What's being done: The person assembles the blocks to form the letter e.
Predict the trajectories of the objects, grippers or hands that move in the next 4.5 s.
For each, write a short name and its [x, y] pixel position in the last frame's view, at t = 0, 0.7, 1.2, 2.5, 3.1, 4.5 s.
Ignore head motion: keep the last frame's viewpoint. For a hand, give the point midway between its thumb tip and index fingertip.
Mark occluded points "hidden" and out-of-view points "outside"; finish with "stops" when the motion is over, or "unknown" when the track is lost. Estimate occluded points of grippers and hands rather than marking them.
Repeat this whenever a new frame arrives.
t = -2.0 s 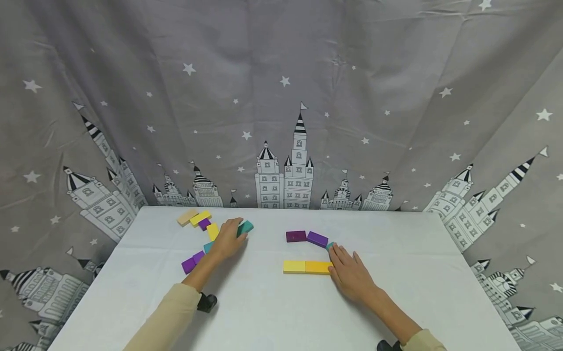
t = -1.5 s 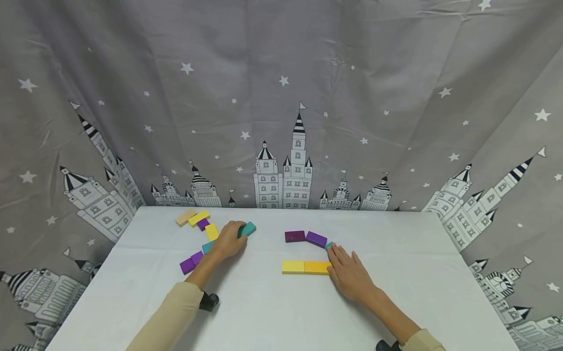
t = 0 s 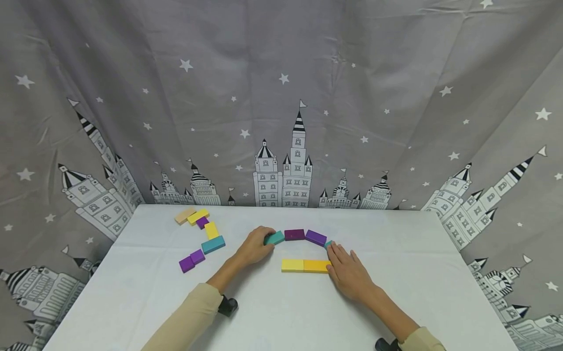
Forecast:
yellow block: [211, 230] [211, 230] [211, 230] [213, 228] [214, 228] [262, 259]
left hand: [265, 237] [265, 238] [247, 232] [202, 226] [204, 229] [254, 259]

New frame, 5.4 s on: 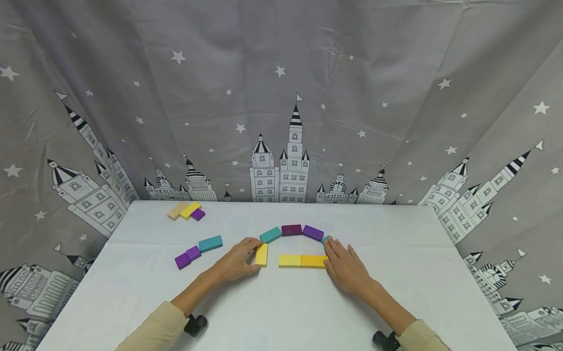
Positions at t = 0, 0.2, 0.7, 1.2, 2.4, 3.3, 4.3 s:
small purple square block: [198, 214] [198, 214] [198, 214] [198, 214] [204, 216] [222, 216] [266, 244]
left hand: [252, 253] [253, 253] [244, 245] [203, 217] [192, 216] [210, 216] [255, 243]

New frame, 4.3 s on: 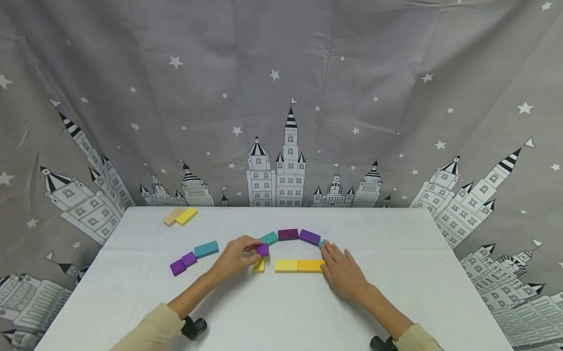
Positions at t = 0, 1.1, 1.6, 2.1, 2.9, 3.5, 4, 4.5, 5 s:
small purple square block: [262, 251] [271, 261] stops
left hand: [251, 250] [261, 259] [261, 261] [261, 262] [261, 262] [260, 259] [238, 243] [207, 241] [198, 246]

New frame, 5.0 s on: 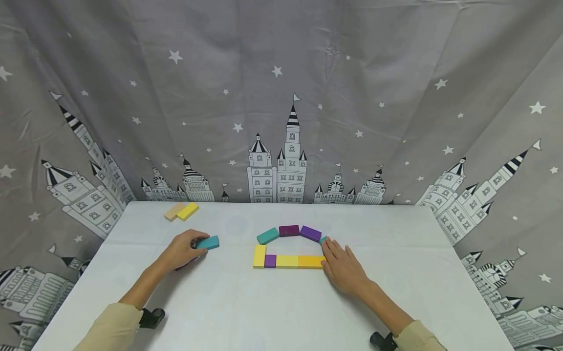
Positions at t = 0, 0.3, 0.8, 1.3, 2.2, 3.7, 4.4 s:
turquoise blue block: [208, 243] [213, 242] [239, 258] [250, 275] [250, 278] [263, 281] [264, 280]
left hand: [198, 242] [204, 241] [229, 257] [240, 273] [240, 276] [253, 280] [251, 278]

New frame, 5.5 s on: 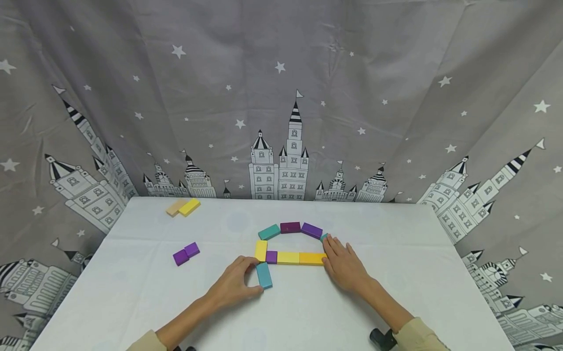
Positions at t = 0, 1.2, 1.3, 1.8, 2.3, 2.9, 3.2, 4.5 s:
natural wood block: [176, 208] [176, 208] [176, 208] [176, 206] [172, 205] [203, 212] [228, 227] [276, 286]
left hand: [251, 274] [162, 209] [161, 209] [160, 210] [155, 210] [187, 216] [212, 229] [260, 282]

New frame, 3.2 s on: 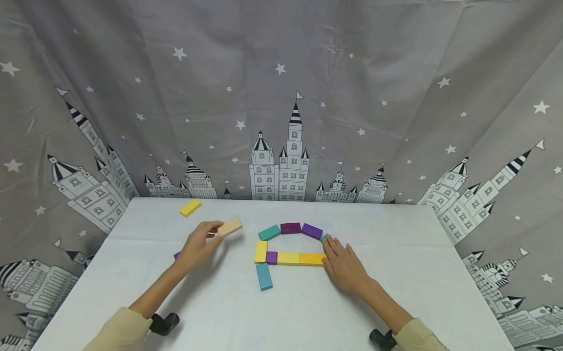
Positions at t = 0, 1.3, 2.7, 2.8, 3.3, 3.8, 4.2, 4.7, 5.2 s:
natural wood block: [229, 227] [276, 287] [281, 299] stops
left hand: [213, 229] [260, 282] [266, 292] [265, 292] [264, 293] [264, 292] [262, 284] [215, 225] [182, 205]

